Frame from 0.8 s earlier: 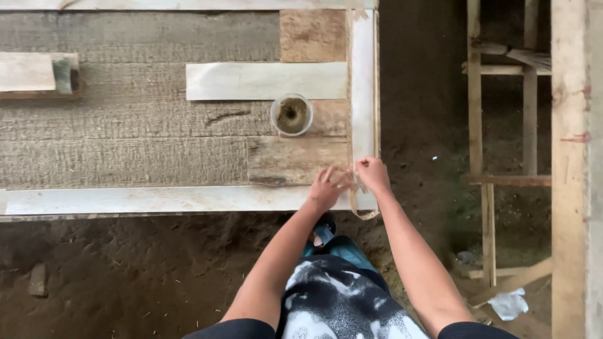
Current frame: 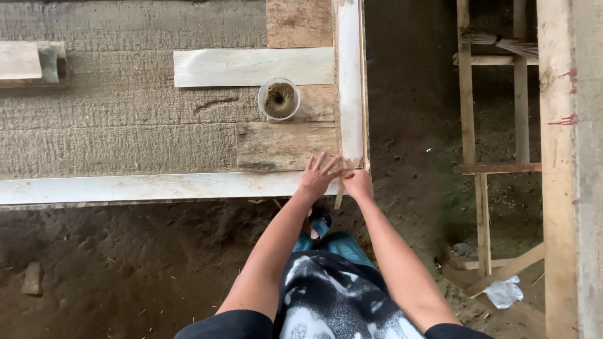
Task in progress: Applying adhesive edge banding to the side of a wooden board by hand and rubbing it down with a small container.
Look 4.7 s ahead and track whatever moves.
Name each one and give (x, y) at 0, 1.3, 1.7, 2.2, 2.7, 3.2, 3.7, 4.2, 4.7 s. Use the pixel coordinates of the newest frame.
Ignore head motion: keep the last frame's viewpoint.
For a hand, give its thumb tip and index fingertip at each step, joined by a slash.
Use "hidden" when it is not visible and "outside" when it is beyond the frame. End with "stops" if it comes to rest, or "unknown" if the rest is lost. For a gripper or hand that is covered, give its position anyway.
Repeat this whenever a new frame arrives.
strip of brown adhesive tape: (340, 191) (346, 178) (345, 176) (342, 176) (333, 201) (357, 174) (341, 183) (336, 163) hidden
left hand: (322, 181)/(342, 171) (323, 187)/(341, 180) (323, 186)/(340, 180) (322, 184)/(338, 179) (321, 186)/(336, 179) (321, 187)/(340, 184) (299, 195)/(309, 182) (261, 182)/(269, 172) (237, 151)/(245, 142)
right hand: (342, 178)/(341, 176) (343, 181)/(340, 181) (342, 182)/(341, 185) (339, 182)/(336, 183) (328, 187)/(332, 188) (360, 165)/(362, 166) (342, 171)/(345, 170) (322, 146)/(324, 142) (334, 100)/(334, 100)

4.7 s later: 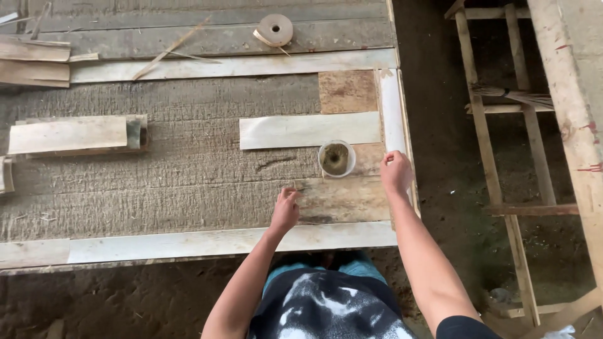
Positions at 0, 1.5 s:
clear plastic cup with brown contents: (336, 158) (313, 166)
left hand: (294, 206)/(301, 198) (301, 171)/(297, 166)
right hand: (387, 160)/(387, 160) (331, 169)/(335, 161)

